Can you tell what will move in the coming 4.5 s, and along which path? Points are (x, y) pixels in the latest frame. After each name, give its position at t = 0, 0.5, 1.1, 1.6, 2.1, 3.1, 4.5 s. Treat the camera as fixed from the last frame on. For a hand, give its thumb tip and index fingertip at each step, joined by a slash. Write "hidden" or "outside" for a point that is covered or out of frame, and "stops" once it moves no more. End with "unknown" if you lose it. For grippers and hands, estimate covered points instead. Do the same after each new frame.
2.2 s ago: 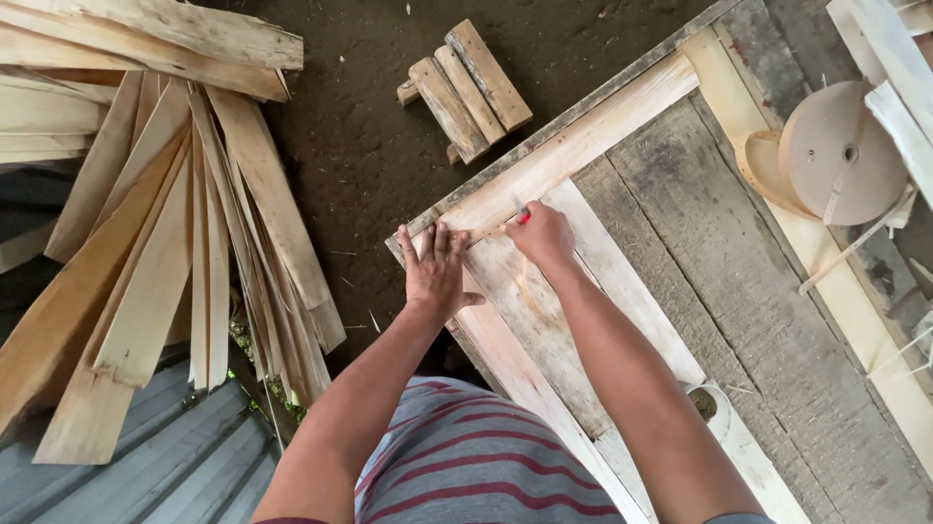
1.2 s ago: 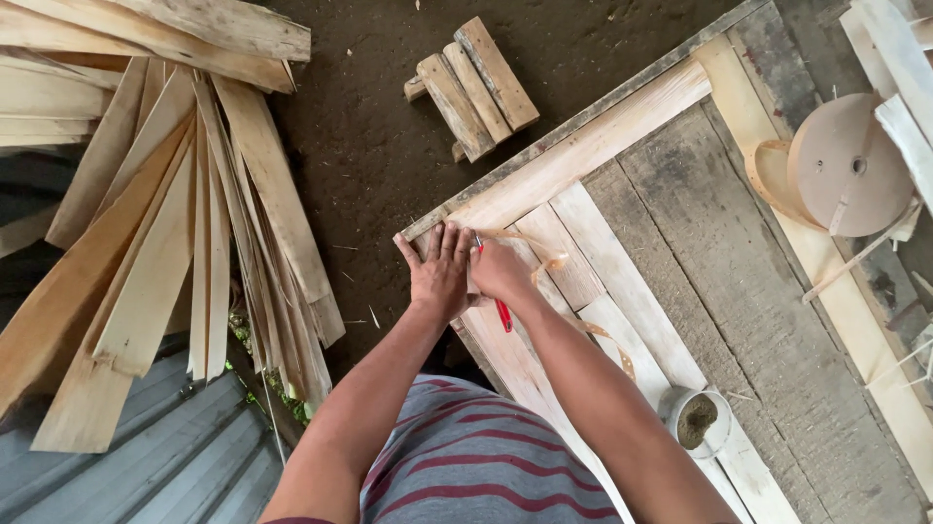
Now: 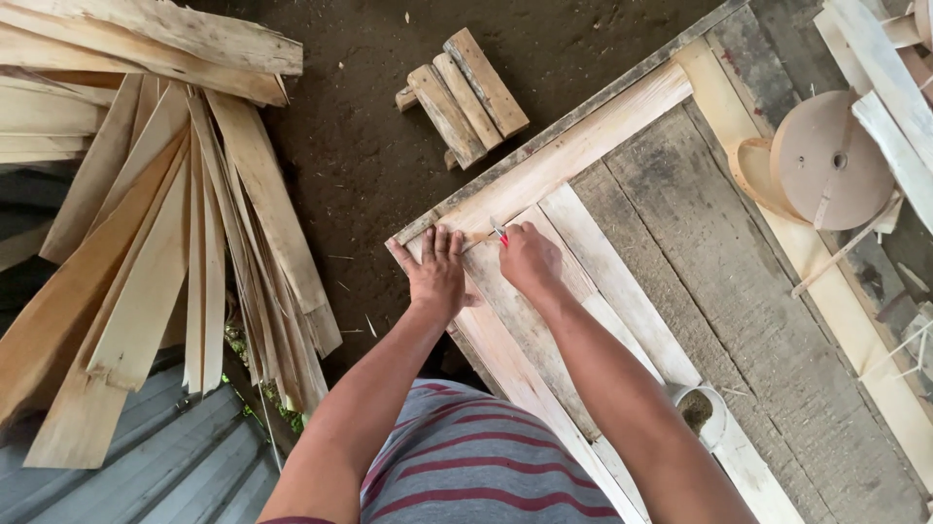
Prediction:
red utility knife: (504, 242) (499, 256) (541, 294) (539, 301) (534, 315) (597, 417) (666, 485)
strip of perforated brown paper tape: (478, 237) (481, 253) (513, 288) (514, 290) (509, 295) (599, 363) (694, 437)
left hand: (473, 301)/(457, 233) (475, 302)/(457, 234) (479, 303)/(463, 235) (445, 264)/(437, 222) (452, 264)/(453, 238) (616, 330)/(613, 330) (663, 448)/(700, 447)
right hand: (501, 249)/(511, 243) (500, 267)/(504, 267) (516, 281)/(519, 285) (510, 286)/(511, 287) (509, 294)/(511, 293) (582, 384)/(582, 389) (677, 452)/(670, 456)

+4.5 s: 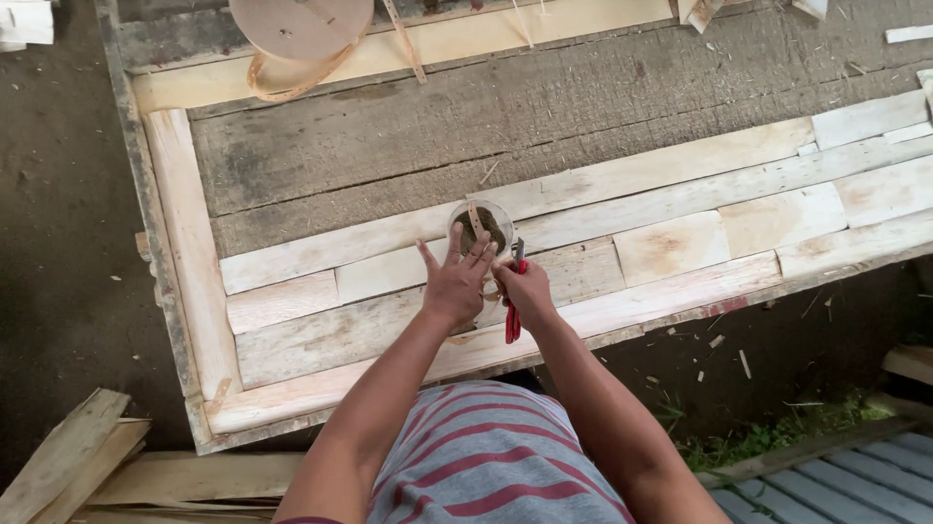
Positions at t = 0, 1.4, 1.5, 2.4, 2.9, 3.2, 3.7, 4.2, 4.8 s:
red utility knife: (516, 291) (481, 318) (454, 324) (283, 402) (204, 368) (205, 365) (204, 361) (212, 357) (228, 378)
strip of perforated brown paper tape: (484, 247) (431, 299) (405, 311) (253, 425) (257, 427) (259, 427) (269, 416) (296, 413) (307, 411)
left hand: (479, 282)/(495, 246) (384, 293)/(375, 273) (361, 306)/(354, 294) (224, 410)/(211, 407) (232, 406)/(223, 406) (231, 405)/(221, 410) (241, 418)/(220, 387) (253, 420)/(261, 410) (249, 408)/(254, 406)
right hand: (492, 268)/(494, 275) (452, 313)/(452, 314) (422, 322)/(423, 318) (252, 424)/(268, 412) (197, 387)/(206, 374) (206, 385)/(213, 370) (206, 381)/(213, 367) (216, 379)/(222, 363) (215, 398)/(228, 385)

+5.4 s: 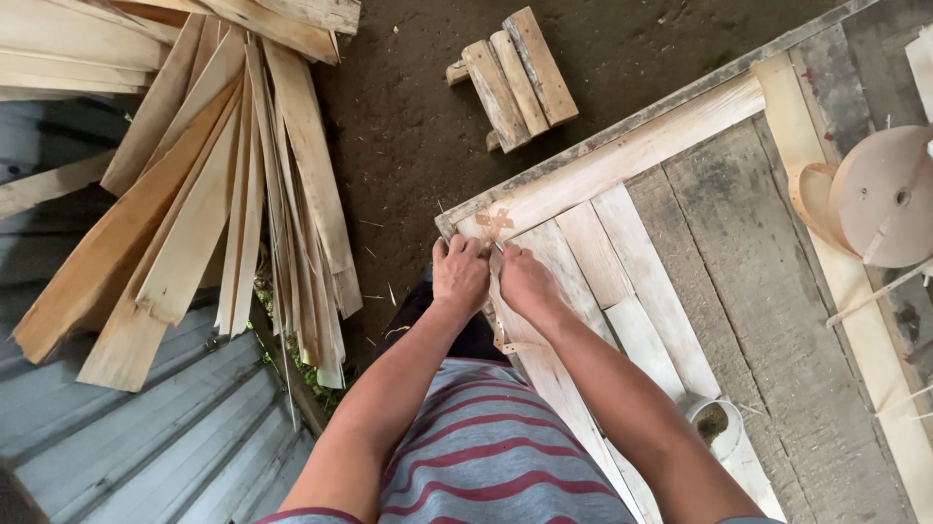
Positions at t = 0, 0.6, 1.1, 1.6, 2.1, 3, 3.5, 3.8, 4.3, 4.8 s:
red utility knife: (500, 249) (514, 222) (507, 219) (509, 218) (526, 204) (554, 292) (577, 328) (586, 345) (649, 363) (708, 450)
strip of perforated brown paper tape: (499, 323) (500, 322) (497, 311) (495, 315) (509, 312) (548, 258) (591, 282) (624, 254) (688, 325) (793, 435)
left hand: (489, 259)/(488, 251) (484, 272)/(488, 249) (476, 265)/(484, 259) (471, 294)/(487, 273) (496, 281)/(498, 231) (540, 263)/(540, 207) (601, 271)/(609, 219) (630, 245)/(635, 192) (717, 331)/(762, 295) (806, 453)/(856, 414)
right hand: (509, 266)/(514, 261) (494, 235)/(516, 228) (491, 237)/(510, 227) (493, 233)/(511, 224) (501, 220)/(521, 220) (544, 259)/(541, 252) (561, 299)/(576, 288) (574, 321)/(590, 306) (683, 344)/(676, 321) (702, 420)/(705, 424)

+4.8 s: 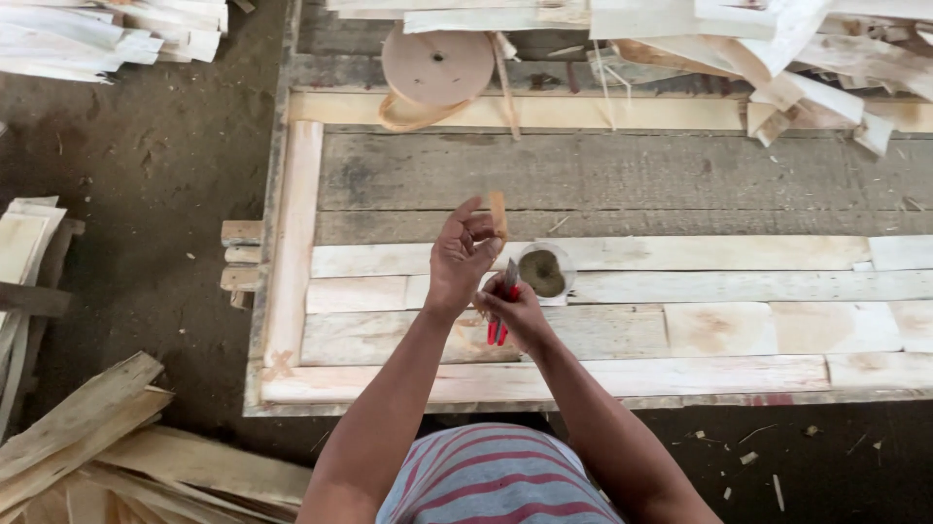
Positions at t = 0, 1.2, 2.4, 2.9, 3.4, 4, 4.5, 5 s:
red utility knife: (504, 303) (576, 316) (585, 346) (608, 293) (572, 319) (567, 317) (571, 312) (596, 347)
strip of perforated brown paper tape: (497, 240) (584, 267) (558, 249) (577, 267) (556, 274) (550, 286) (552, 288) (573, 310)
left hand: (498, 245)/(475, 199) (562, 293)/(588, 232) (550, 205)/(529, 158) (559, 232)/(567, 210) (542, 237)/(546, 212) (538, 327)/(555, 287) (538, 312)/(551, 286) (546, 313)/(556, 279)
right hand: (474, 296)/(484, 294) (574, 283)/(575, 281) (552, 342)/(569, 343) (587, 275)/(592, 272) (559, 293)/(560, 299) (550, 311)/(548, 318) (553, 306)/(551, 312) (583, 323)/(580, 330)

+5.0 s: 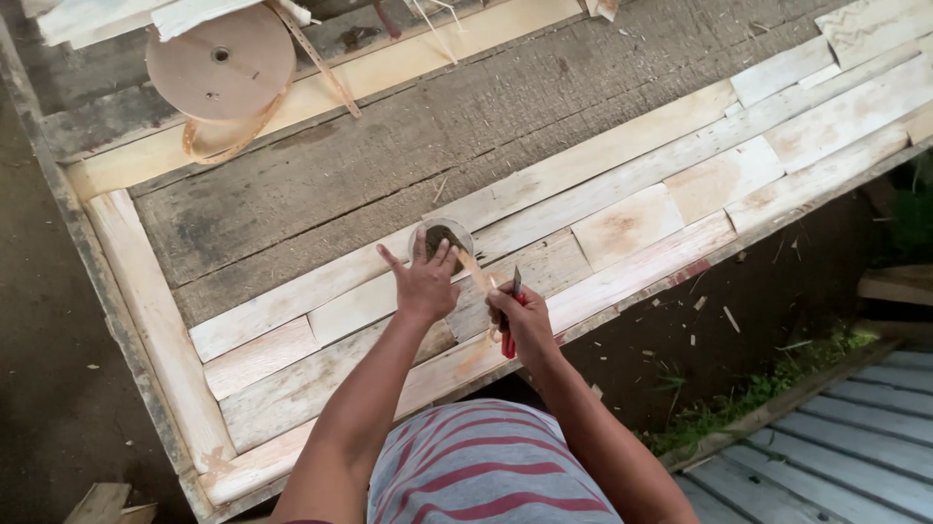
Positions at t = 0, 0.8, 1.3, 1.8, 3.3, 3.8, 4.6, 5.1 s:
red utility knife: (512, 311) (367, 311) (190, 273) (135, 220) (156, 227) (158, 227) (146, 230) (164, 207)
strip of perforated brown paper tape: (480, 279) (324, 306) (147, 261) (122, 219) (124, 222) (134, 226) (130, 230) (168, 243)
left hand: (458, 290)/(455, 251) (270, 273)/(276, 273) (93, 228)/(92, 227) (83, 191)/(72, 188) (95, 200)/(44, 164) (113, 216)/(104, 191) (119, 226)/(108, 195) (121, 231)/(98, 193)
right hand: (490, 293)/(491, 301) (342, 317)/(349, 325) (165, 276)/(175, 285) (121, 226)/(122, 234) (131, 228)/(138, 234) (132, 230)/(140, 235) (119, 227)/(124, 233) (142, 217)/(147, 217)

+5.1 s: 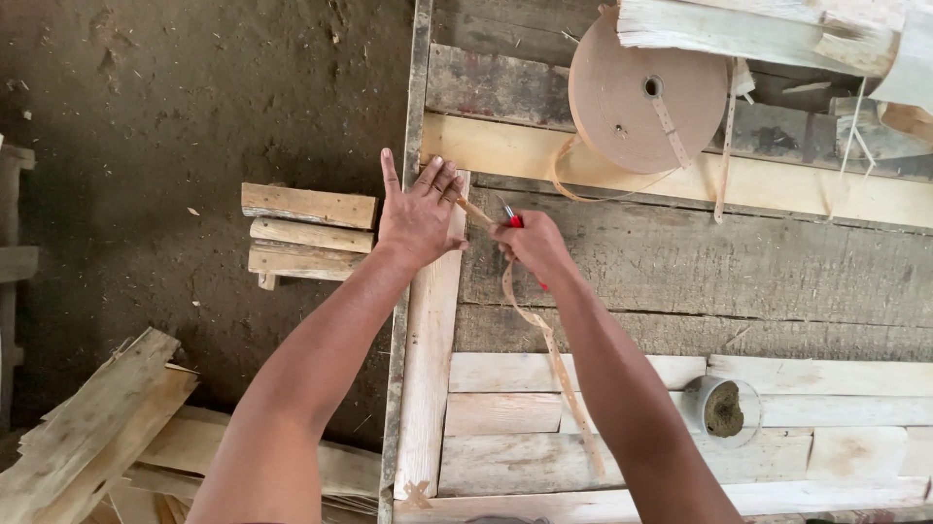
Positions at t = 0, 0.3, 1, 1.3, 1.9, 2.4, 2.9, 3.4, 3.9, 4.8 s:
red utility knife: (522, 239) (570, 260) (533, 299) (548, 337) (610, 416) (696, 486) (757, 461) (767, 458) (784, 471) (633, 451)
strip of perforated brown paper tape: (510, 284) (545, 261) (516, 266) (532, 298) (613, 365) (688, 459) (739, 436) (757, 439) (756, 451) (616, 431)
left hand: (470, 244)/(460, 182) (467, 244)/(462, 183) (472, 240)/(461, 176) (456, 193)/(440, 136) (608, 381)/(595, 353) (702, 443)/(695, 436) (728, 449)/(745, 434) (758, 491)/(766, 444) (741, 477)/(747, 433) (628, 399)/(622, 401)
right hand: (491, 234)/(495, 237) (536, 248)/(541, 250) (513, 271)/(513, 277) (528, 304)/(528, 312) (606, 382)/(603, 379) (687, 456)/(684, 446) (746, 450)/(742, 451) (755, 447)/(751, 448) (770, 464)/(766, 462) (618, 419)/(617, 417)

